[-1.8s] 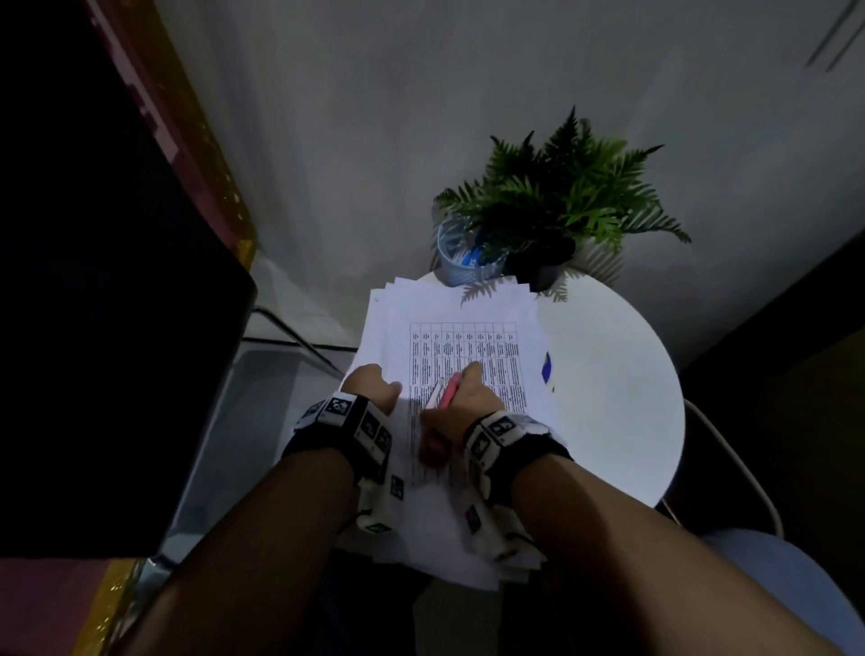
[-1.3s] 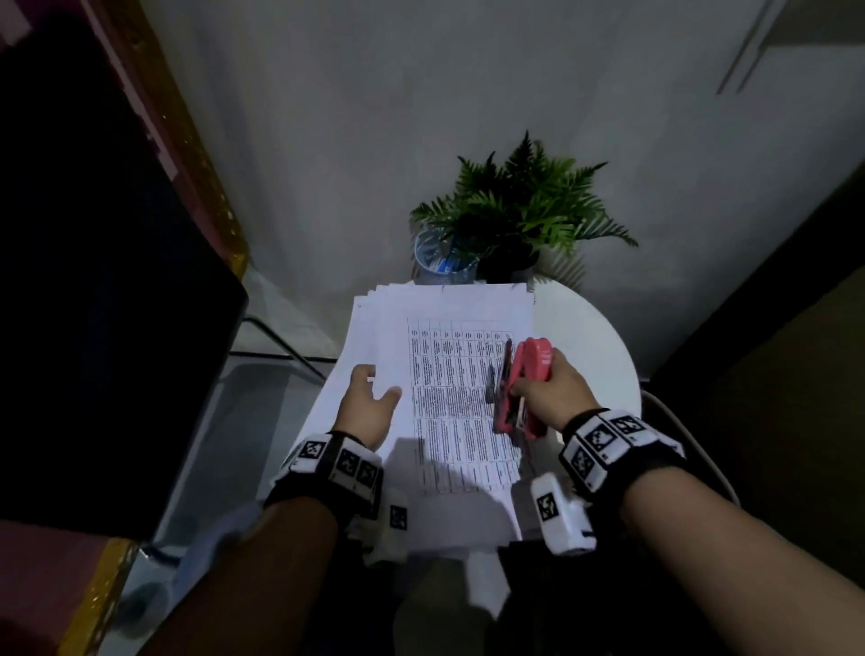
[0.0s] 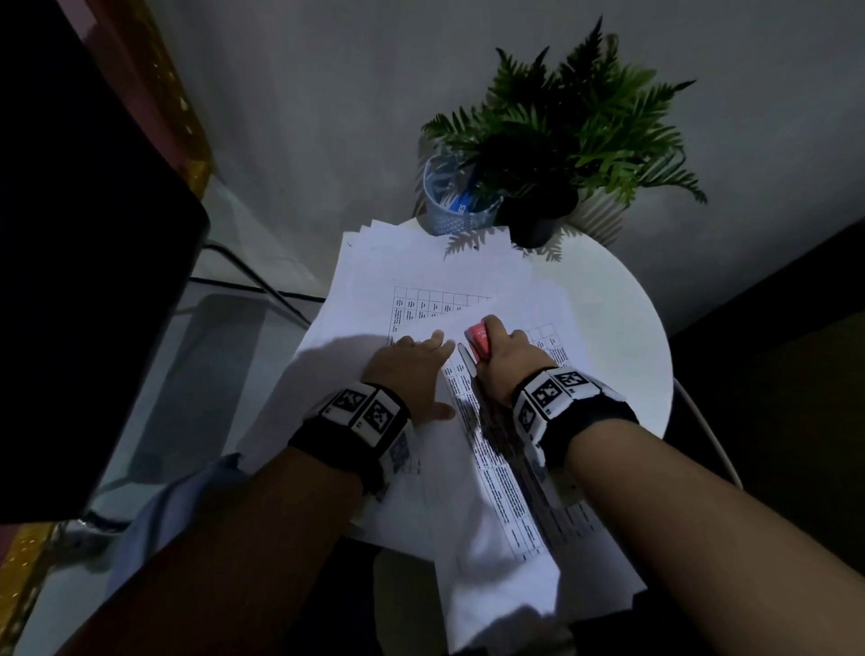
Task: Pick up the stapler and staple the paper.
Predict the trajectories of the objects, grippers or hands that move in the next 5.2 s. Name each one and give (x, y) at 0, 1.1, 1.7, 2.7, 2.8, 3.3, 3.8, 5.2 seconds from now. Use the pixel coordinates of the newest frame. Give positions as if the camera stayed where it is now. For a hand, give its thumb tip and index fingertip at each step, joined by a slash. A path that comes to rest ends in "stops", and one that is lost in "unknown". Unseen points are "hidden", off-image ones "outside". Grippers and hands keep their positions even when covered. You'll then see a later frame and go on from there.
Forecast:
red stapler: (480, 348) (479, 333) (513, 346) (614, 344) stops
set of printed paper sheets: (516, 453) (521, 449) (522, 446) (504, 413) (505, 417) (526, 440) (530, 440) (548, 427)
left hand: (457, 410)/(455, 335) (455, 410)/(456, 339) (459, 398)/(453, 340) (451, 321)/(462, 328) (458, 331)/(476, 331) (475, 353)/(483, 328) (495, 334)/(499, 306) (455, 327)/(465, 315)
right hand: (472, 350)/(487, 318) (473, 339)/(481, 308) (505, 357)/(513, 316) (485, 331)/(487, 337) (477, 327)/(484, 346) (492, 360)/(496, 386) (518, 352)/(517, 362) (812, 384)/(798, 386)

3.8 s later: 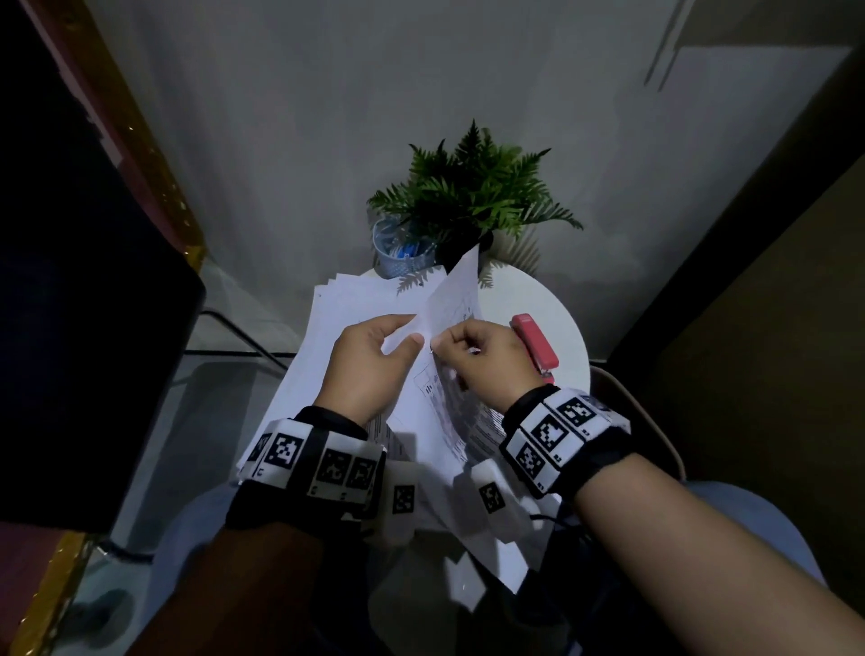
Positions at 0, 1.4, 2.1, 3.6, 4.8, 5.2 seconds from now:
red stapler: (534, 342) (534, 342) (525, 332) (443, 339) (458, 339) (512, 318)
set of printed paper sheets: (457, 406) (475, 401) (447, 402) (464, 428) (469, 425) (478, 419)
left hand: (416, 329)/(419, 311) (393, 333)/(402, 325) (358, 358)/(366, 343) (395, 374)/(421, 351) (405, 373)/(424, 348) (416, 373)/(393, 342)
right hand: (435, 340)/(437, 348) (674, 347)/(669, 352) (513, 343)/(542, 328) (448, 357)/(457, 339) (462, 349)/(473, 336) (510, 333)/(532, 318)

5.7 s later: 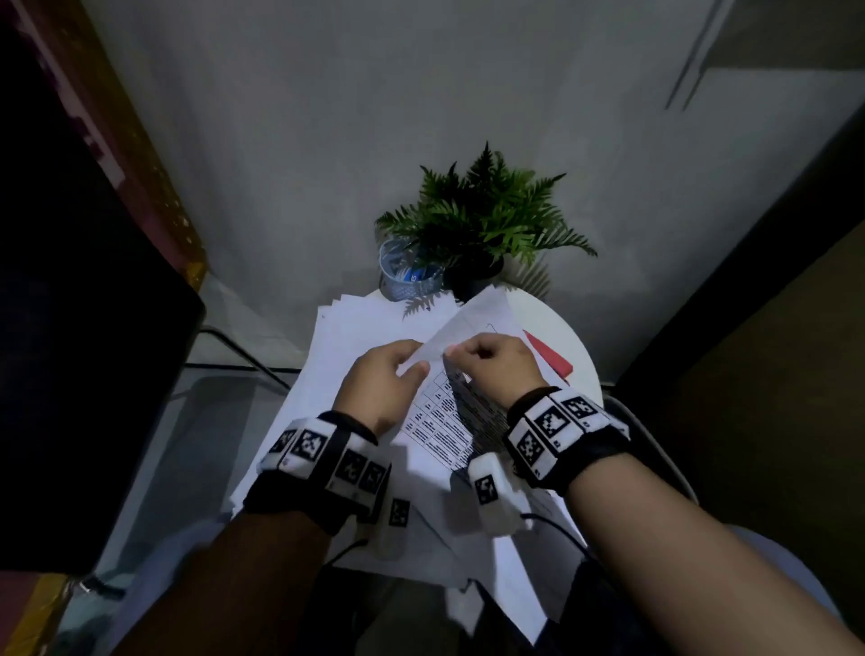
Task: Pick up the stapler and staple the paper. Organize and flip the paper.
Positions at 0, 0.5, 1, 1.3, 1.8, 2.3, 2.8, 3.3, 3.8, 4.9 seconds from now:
set of printed paper sheets: (466, 426) (477, 439) (480, 435) (480, 407) (500, 375) (457, 317) (437, 334) (454, 310) (419, 328) (427, 352)
left hand: (425, 359)/(439, 357) (456, 353)/(453, 371) (425, 337)/(426, 354) (408, 308)/(403, 309) (448, 271)/(437, 265) (360, 246)/(302, 223) (348, 313)/(339, 293) (385, 260)/(391, 249) (261, 290)/(250, 277) (313, 351)/(302, 347)
right hand: (447, 351)/(452, 362) (468, 359)/(465, 373) (583, 333)/(579, 348) (704, 352)/(699, 362) (595, 336)/(619, 281) (547, 268)/(558, 245) (505, 316)/(513, 289) (507, 253)/(509, 209) (567, 304)/(570, 305) (541, 338)/(559, 320)

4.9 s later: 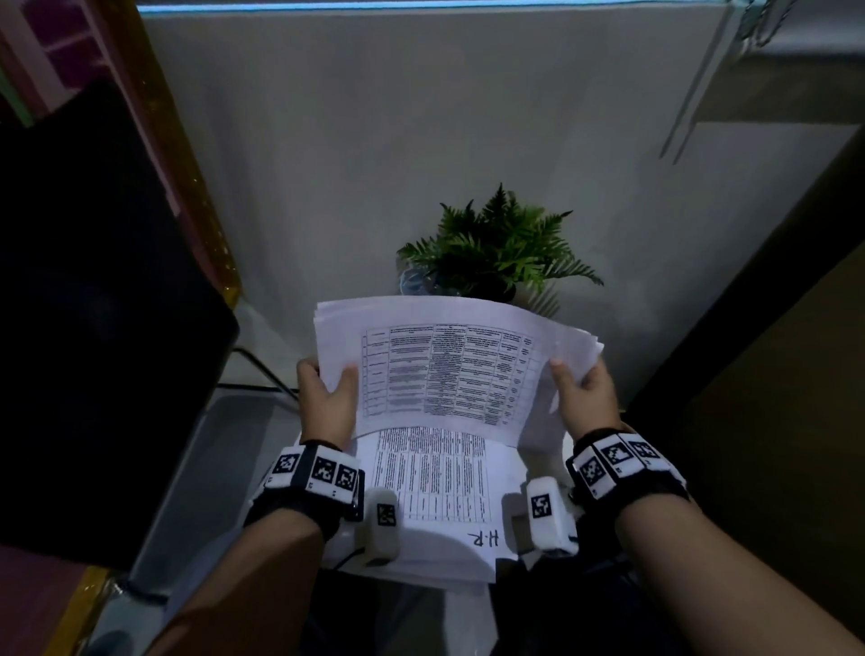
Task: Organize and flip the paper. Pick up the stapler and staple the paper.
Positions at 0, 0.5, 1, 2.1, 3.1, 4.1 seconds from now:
red stapler: hidden hidden hidden hidden (592, 309) (614, 348)
set of printed paper sheets: (446, 371) (451, 346) (455, 368) (456, 399) (447, 406) (455, 469)
left hand: (343, 367)/(333, 363) (348, 370)/(332, 356) (348, 364)/(339, 352) (478, 342)/(494, 310) (466, 353)/(483, 329) (498, 393)/(502, 336)
right hand: (552, 359)/(569, 343) (550, 358)/(561, 345) (569, 351)/(563, 349) (523, 345)/(521, 365) (568, 307)/(595, 300) (570, 289)/(559, 299)

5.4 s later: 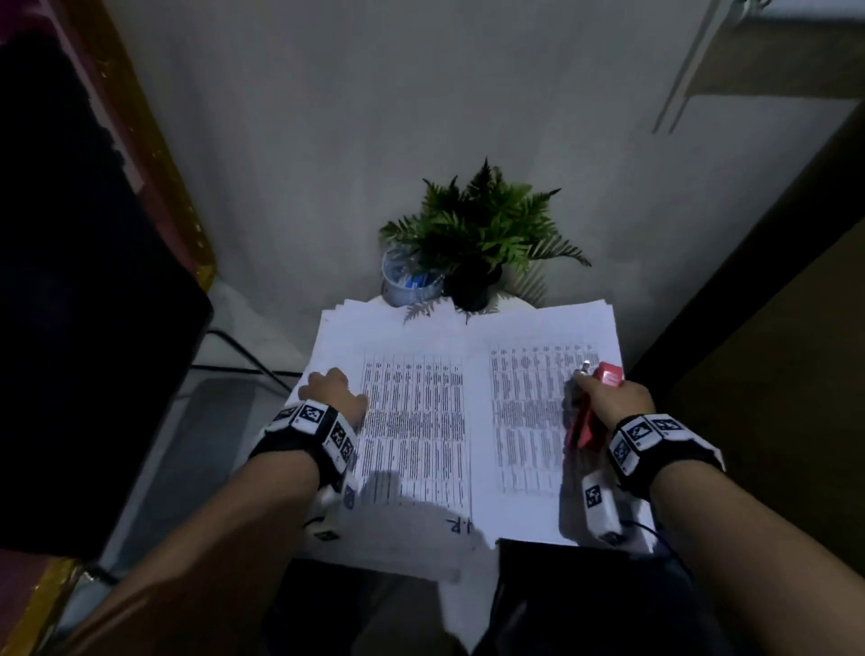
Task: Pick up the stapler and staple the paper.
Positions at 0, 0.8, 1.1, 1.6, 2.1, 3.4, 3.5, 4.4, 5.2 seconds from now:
red stapler: (595, 403) (581, 391) (536, 388) (496, 389) (501, 398) (409, 385) (408, 385) (410, 380) (437, 386)
set of printed paper sheets marked HR: (409, 430) (387, 421) (371, 389) (403, 365) (458, 463) (456, 472) stops
left hand: (365, 396)/(341, 387) (334, 384)/(309, 381) (309, 340)/(311, 339) (322, 323)/(322, 309) (388, 448)/(352, 385) (374, 449)/(390, 390) (373, 449)/(391, 390) (376, 451)/(389, 390) (388, 420)/(383, 386)
right hand: (577, 370)/(593, 393) (559, 347)/(584, 376) (511, 350)/(524, 372) (475, 340)/(475, 373) (465, 371)/(490, 384) (405, 392)/(416, 360) (404, 392)/(418, 369) (405, 387)/(423, 374) (434, 396)/(448, 381)

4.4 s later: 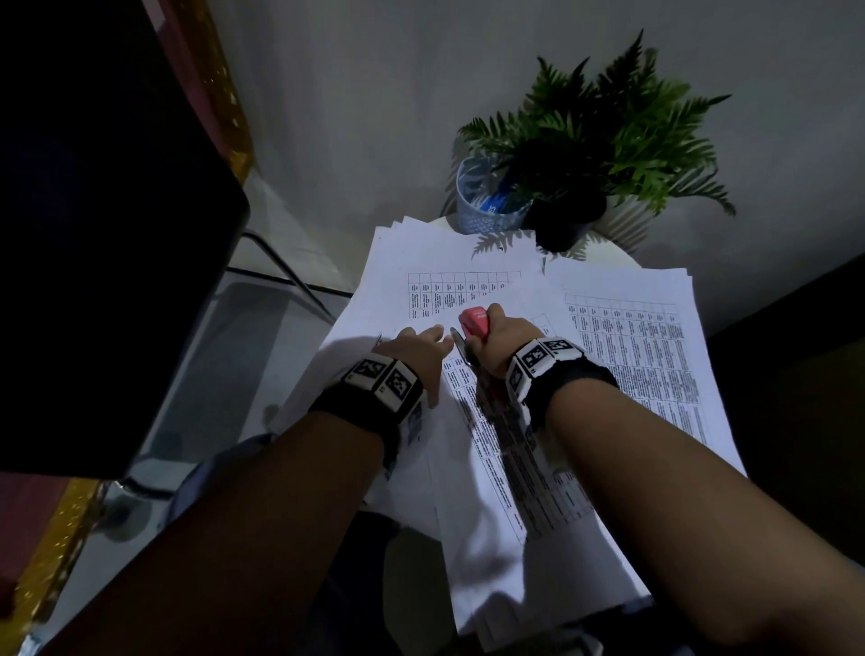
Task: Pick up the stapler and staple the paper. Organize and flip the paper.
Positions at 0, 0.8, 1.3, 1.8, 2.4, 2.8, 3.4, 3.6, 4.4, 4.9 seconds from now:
red stapler: (476, 326) (505, 338) (625, 351) (654, 372) (730, 429) stops
set of printed paper sheets marked HR: (516, 436) (522, 440) (531, 427) (535, 429) (559, 475) (577, 475) (579, 476) (581, 472) (564, 486) (578, 462)
left hand: (430, 403)/(449, 334) (447, 369)/(441, 328) (444, 332)/(438, 309) (471, 324)/(499, 322) (554, 356)/(563, 360) (570, 341)/(564, 326) (564, 344)/(551, 318) (559, 340)/(545, 313) (521, 343)/(509, 323) (520, 311)/(508, 291)
right hand: (470, 334)/(490, 321) (503, 349)/(519, 333) (621, 364)/(658, 341) (533, 317)/(535, 333) (566, 365)/(555, 379) (604, 365)/(597, 369) (590, 373)/(593, 388) (593, 373)/(594, 385) (646, 337)/(658, 352) outside/(859, 385)

